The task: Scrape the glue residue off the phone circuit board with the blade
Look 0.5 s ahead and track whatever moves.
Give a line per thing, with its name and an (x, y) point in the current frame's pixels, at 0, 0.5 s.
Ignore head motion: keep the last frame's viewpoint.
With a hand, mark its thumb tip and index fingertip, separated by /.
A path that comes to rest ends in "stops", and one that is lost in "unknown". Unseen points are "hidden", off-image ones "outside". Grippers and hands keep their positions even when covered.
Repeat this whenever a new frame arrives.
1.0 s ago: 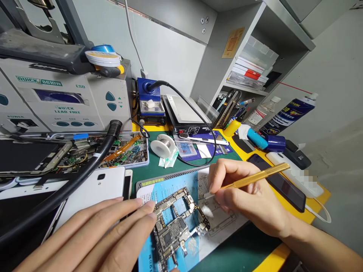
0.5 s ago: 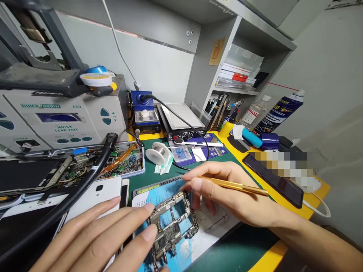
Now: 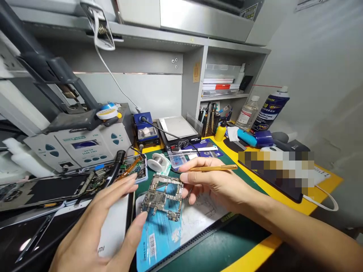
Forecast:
phone circuit board: (162, 197) (163, 186)
gold-handled craft knife: (206, 168) (213, 174)
left hand: (135, 211)/(130, 182) (153, 204)/(146, 176)
right hand: (177, 177)/(181, 173) (180, 188)/(183, 176)

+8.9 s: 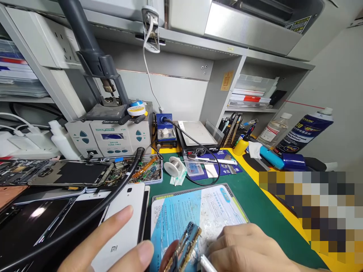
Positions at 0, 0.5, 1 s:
gold-handled craft knife: (208, 265) (248, 233) (248, 241)
right hand: (208, 261)/outside (211, 229)/(207, 202) (191, 246)/(198, 244)

